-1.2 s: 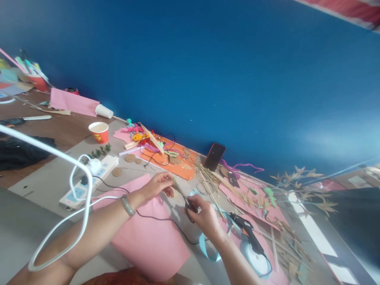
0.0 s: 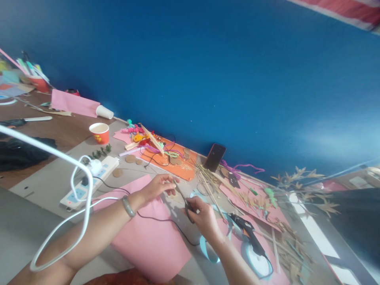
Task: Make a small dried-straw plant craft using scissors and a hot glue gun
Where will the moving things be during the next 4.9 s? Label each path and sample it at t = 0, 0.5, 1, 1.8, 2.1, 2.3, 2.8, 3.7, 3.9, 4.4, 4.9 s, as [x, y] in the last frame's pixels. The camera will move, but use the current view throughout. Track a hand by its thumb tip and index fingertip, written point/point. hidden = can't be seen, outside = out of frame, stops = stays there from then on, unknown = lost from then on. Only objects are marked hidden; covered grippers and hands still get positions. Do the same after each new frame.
black-handled scissors: [186, 203] [185, 205] [191, 194] [213, 200] [213, 201] [211, 208] stops
small dried straw sprig: [176, 186] [175, 188] [178, 189] [172, 186] [173, 183] [172, 180] [171, 181] [174, 179] [174, 179] [178, 180] [178, 180]
left hand: [176, 186]/[172, 187] [174, 187]/[168, 187] [177, 187]/[177, 189] [174, 182]/[173, 180] [173, 180]/[173, 176] [172, 177]/[171, 172] [173, 178]/[170, 179] [176, 180]/[172, 177] [176, 181]/[173, 178] stops
right hand: [187, 208]/[187, 204] [184, 211]/[184, 207] [188, 199]/[192, 191] [214, 205]/[214, 198] [215, 205]/[214, 198] [217, 213]/[214, 206] [217, 218]/[211, 210] [173, 182]/[172, 183] [175, 182]/[173, 184] [180, 179]/[181, 183] [180, 180]/[179, 183]

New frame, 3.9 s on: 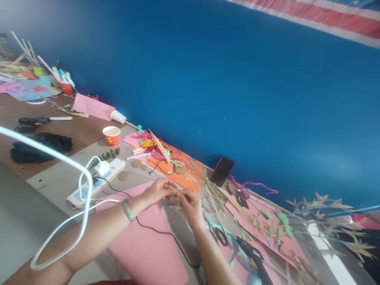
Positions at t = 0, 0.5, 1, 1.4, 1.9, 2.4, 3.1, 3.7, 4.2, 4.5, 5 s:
small dried straw sprig: [178, 189] [181, 191] [181, 191] [181, 195] [180, 190] [177, 193] [181, 196] [177, 192] [178, 193] [178, 195] [178, 196]
left hand: [179, 192]/[177, 189] [179, 193]/[178, 190] [179, 192]/[178, 191] [181, 196]/[177, 198] [177, 188]/[173, 192] [178, 190]/[177, 195] [179, 196]/[176, 197] [177, 188]/[172, 191] [177, 192]/[176, 196] [179, 196]/[175, 200] [179, 199]/[175, 200]
right hand: [178, 192]/[176, 195] [184, 191]/[184, 195] [183, 191]/[182, 194] [184, 190]/[184, 193] [185, 191]/[184, 193] [178, 196]/[178, 197] [186, 191]/[185, 194] [180, 195]/[177, 198] stops

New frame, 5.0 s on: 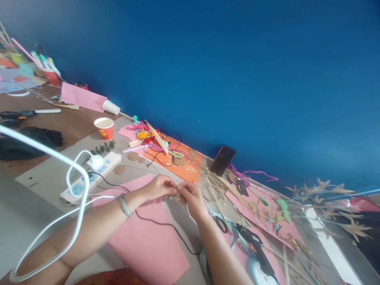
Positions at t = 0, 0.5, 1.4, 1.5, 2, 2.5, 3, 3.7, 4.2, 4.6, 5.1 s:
left hand: [178, 191]/[175, 192] [178, 190]/[175, 193] [177, 190]/[174, 193] [177, 189]/[174, 192] [178, 186]/[175, 188] [178, 185]/[178, 185] [175, 184]/[175, 187] [178, 184]/[177, 184] [176, 184]/[175, 186] stops

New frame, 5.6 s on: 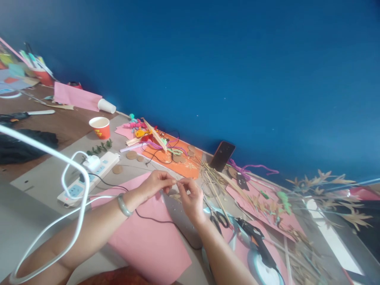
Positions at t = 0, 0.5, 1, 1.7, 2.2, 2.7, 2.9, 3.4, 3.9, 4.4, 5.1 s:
right hand: [180, 183]/[179, 185] [182, 180]/[183, 184] [179, 182]/[179, 185] [180, 182]/[180, 185] [181, 181]/[182, 185] [183, 180]/[183, 184] [182, 181]/[182, 184] [181, 181]/[181, 185] [181, 181]/[181, 185] [180, 181]/[181, 185] [178, 182]/[178, 176]

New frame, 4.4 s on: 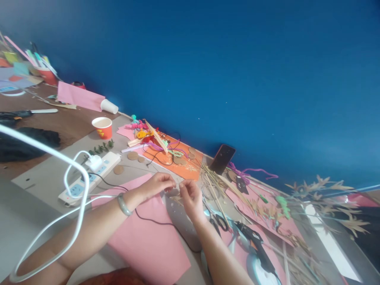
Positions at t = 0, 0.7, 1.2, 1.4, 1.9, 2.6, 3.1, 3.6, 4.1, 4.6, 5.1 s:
right hand: [181, 183]/[182, 187] [179, 184]/[179, 178] [180, 183]/[179, 186] [181, 183]/[180, 180] [178, 185]/[177, 188] [179, 185]/[178, 187] [180, 184]/[178, 186] [180, 185]/[181, 176] [180, 184]/[178, 186] stops

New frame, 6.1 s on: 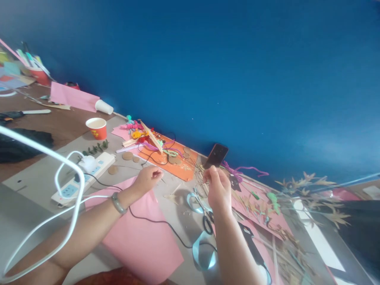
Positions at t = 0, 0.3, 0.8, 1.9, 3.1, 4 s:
small dried straw sprig: [162, 178] [162, 178] [161, 178] [163, 177] [175, 196] [163, 180]
left hand: [161, 175]/[161, 177] [158, 174]/[159, 175] [156, 177]/[160, 177] [158, 172]/[157, 181] [173, 195]/[166, 199] [162, 179]/[163, 185]
right hand: [213, 167]/[206, 178] [213, 170]/[211, 165] [219, 156]/[217, 162] [208, 192]/[208, 197] [178, 192]/[177, 201] [210, 169]/[208, 168]

